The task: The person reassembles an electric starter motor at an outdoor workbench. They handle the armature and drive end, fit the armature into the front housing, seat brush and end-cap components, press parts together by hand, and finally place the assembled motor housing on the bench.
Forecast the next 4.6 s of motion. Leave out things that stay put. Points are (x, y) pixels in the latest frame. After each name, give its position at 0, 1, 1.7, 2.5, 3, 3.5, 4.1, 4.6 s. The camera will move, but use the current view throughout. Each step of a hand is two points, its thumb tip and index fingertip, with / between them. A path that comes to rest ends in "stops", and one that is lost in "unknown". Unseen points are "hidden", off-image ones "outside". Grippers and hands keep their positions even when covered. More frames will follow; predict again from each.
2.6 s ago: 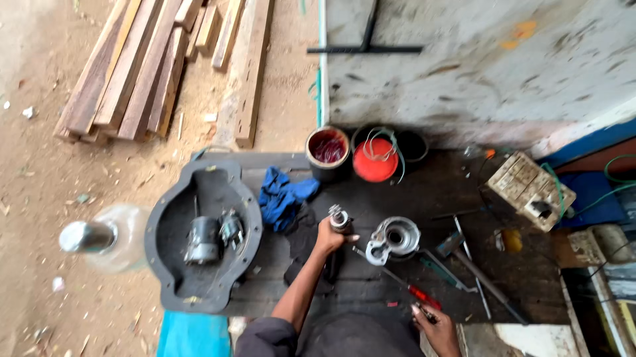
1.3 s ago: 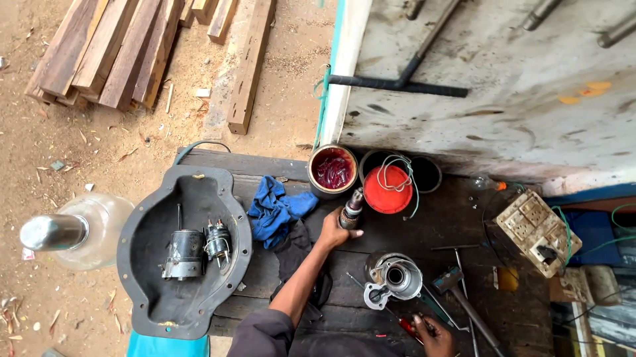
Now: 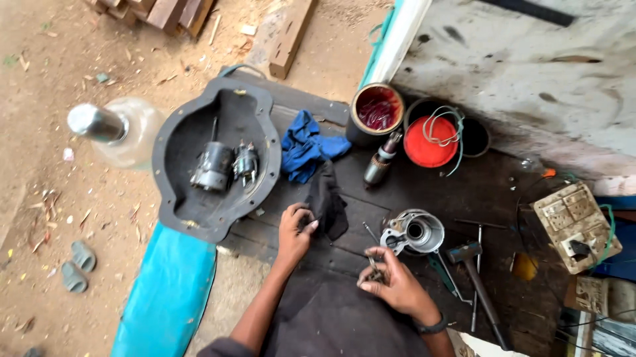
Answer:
small forked shift lever: (377, 273) (367, 269) (374, 218) (370, 249) hidden hidden hidden (384, 238)
black rag: (326, 203) (330, 246) (352, 232) (338, 259) (402, 201) (373, 250) (364, 241) (361, 237)
left hand: (315, 224)/(309, 217) (357, 278)/(355, 263) (362, 224)/(354, 229) (357, 248)/(354, 247) (343, 251)/(334, 244) (357, 264)/(364, 245) (354, 259)/(363, 243) (333, 230)/(338, 216)
right hand: (364, 282)/(366, 252) (373, 274)/(391, 228) (361, 247)/(363, 234) (358, 224)/(355, 217) (374, 260)/(375, 255) (387, 244)/(388, 248) (379, 253)/(381, 235) (398, 253)/(399, 250)

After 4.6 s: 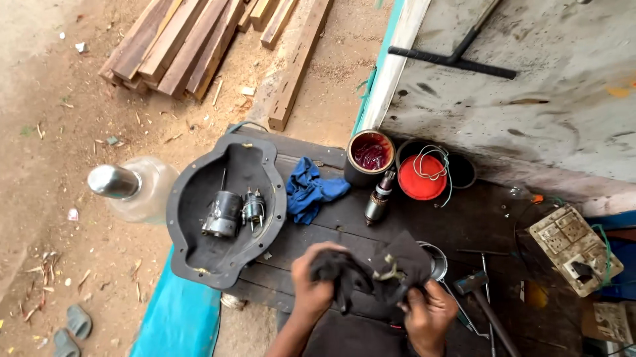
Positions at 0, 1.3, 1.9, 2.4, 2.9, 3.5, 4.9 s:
small forked shift lever: (390, 270) (378, 252) (375, 234) (376, 155) (374, 157) hidden (385, 168)
black rag: (368, 273) (340, 273) stops
left hand: (341, 264)/(344, 250) (360, 245)/(363, 239) (351, 227)/(344, 207) (306, 262)/(302, 256) (310, 266)/(310, 265) (303, 262)/(304, 264) (304, 273)/(300, 273)
right hand: (406, 284)/(405, 281) (379, 264)/(381, 243) (395, 229)/(389, 221) (386, 144)/(379, 141) (383, 150)/(369, 147) (378, 156)/(365, 153) (409, 171)/(397, 163)

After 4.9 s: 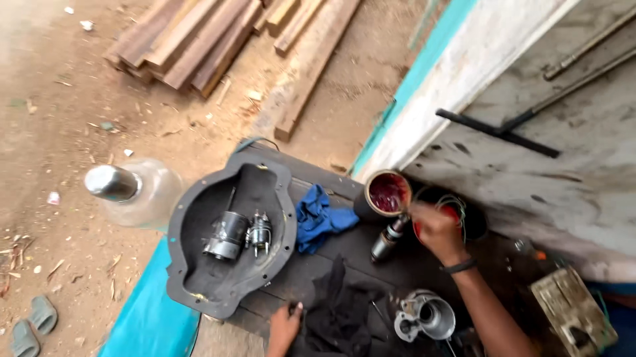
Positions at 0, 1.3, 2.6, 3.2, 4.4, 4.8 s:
starter armature with copper windings: (388, 239) (387, 235) (340, 315) (380, 326) (401, 341) (452, 336)
small forked shift lever: (405, 211) (453, 327) (419, 344) (419, 347) (415, 341) (470, 346)
left hand: (301, 301)/(295, 300) (394, 252)/(381, 232) (318, 333)/(316, 310) (346, 324)/(346, 307) (364, 332)/(370, 312) (424, 327)/(428, 313)
right hand: (429, 218)/(418, 209) (466, 335)/(462, 326) outside outside/(443, 356) (418, 348)/(423, 339) (464, 348)/(480, 337)

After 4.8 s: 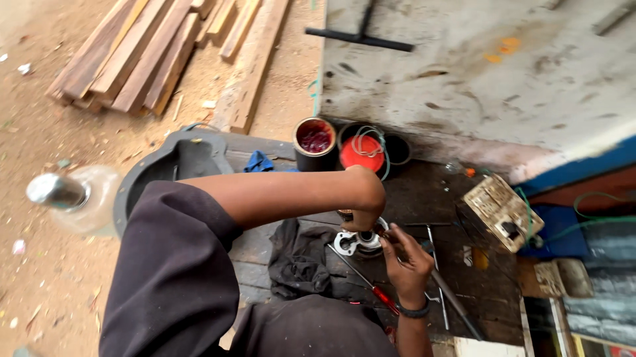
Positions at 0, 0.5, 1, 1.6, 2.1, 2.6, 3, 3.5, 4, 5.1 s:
starter armature with copper windings: (356, 220) (384, 235) hidden hidden (396, 221) (459, 253) (447, 250) (429, 231) (449, 242) (413, 215)
small forked shift lever: (386, 236) (368, 247) hidden hidden hidden (396, 251) (387, 247) (393, 237) hidden hidden
aluminium drive-end housing: (362, 239) (362, 239) (362, 239) (362, 239) (362, 239) (367, 242) (370, 236) (365, 233) (376, 236) (365, 241)
left hand: (339, 225)/(348, 218) (389, 226)/(396, 219) (404, 229)/(396, 219) (402, 222)/(428, 193) (336, 193)/(363, 174) (344, 239)/(387, 232) (375, 258)/(354, 224) (362, 257)/(348, 229) (370, 255)/(374, 213) (447, 244)/(413, 194)
right hand: (382, 240)/(392, 225) (369, 256)/(380, 246) (403, 238)/(436, 194) (372, 236)/(388, 196) (385, 236)/(437, 188) (444, 270)/(542, 231) (434, 270)/(529, 228) (417, 243)/(475, 206) (433, 256)/(478, 227) (421, 231)/(432, 212)

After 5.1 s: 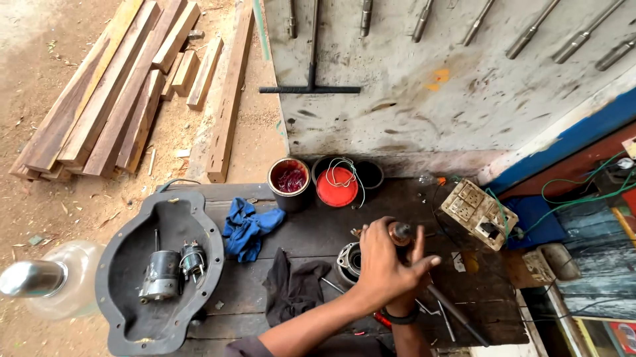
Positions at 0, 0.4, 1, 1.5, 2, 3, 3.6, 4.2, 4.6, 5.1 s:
starter armature with copper windings: (397, 238) (392, 230) (375, 231) (379, 239) (379, 245) (367, 255) (364, 249) (362, 248) stops
small forked shift lever: hidden hidden (392, 258) (394, 243) (390, 244) (381, 247) (382, 247) hidden hidden hidden
left hand: (434, 262)/(392, 219) (418, 238)/(401, 215) (383, 257)/(388, 243) (385, 258)/(391, 247) (384, 260)/(388, 254) (372, 269)/(375, 263) (371, 264)/(372, 255) (369, 264)/(371, 254) stops
right hand: (409, 252)/(415, 231) (421, 267)/(440, 237) (410, 252)/(395, 251) (397, 247)/(392, 244) (392, 241)/(389, 236) (386, 241)/(383, 235) (386, 249)/(381, 241) (379, 255)/(375, 244) (381, 249)/(374, 241) (376, 243)/(373, 243)

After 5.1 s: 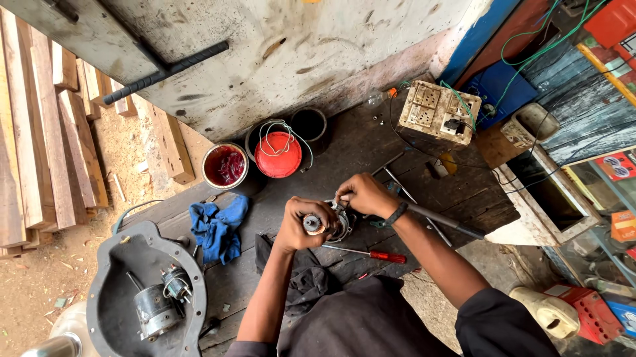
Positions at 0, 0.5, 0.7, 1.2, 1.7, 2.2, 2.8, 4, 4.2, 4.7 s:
starter armature with copper windings: (313, 223) (317, 221) (320, 221) (326, 222) (330, 230) (330, 226) (331, 226) (335, 225) (334, 223) (335, 219)
aluminium drive-end housing: (337, 220) (339, 220) (341, 218) (344, 211) (346, 207) (344, 208) (338, 220) (342, 218) (341, 217) (341, 213)
left hand: (328, 236)/(324, 227) (328, 235)/(327, 226) (333, 233)/(330, 226) (338, 231)/(337, 223) (344, 230)/(339, 221) (344, 232)/(325, 204) (345, 251)/(308, 213) (345, 247)/(311, 214) (344, 245)/(311, 213) (344, 242)/(311, 211)
right hand: (341, 198)/(337, 199) (338, 204)/(338, 200) (343, 200)/(344, 196) (345, 206)/(348, 182) (343, 207)/(341, 191) (342, 207)/(340, 193) (356, 203)/(349, 201) (355, 210)/(350, 201) (357, 206)/(354, 198) (358, 208)/(349, 200)

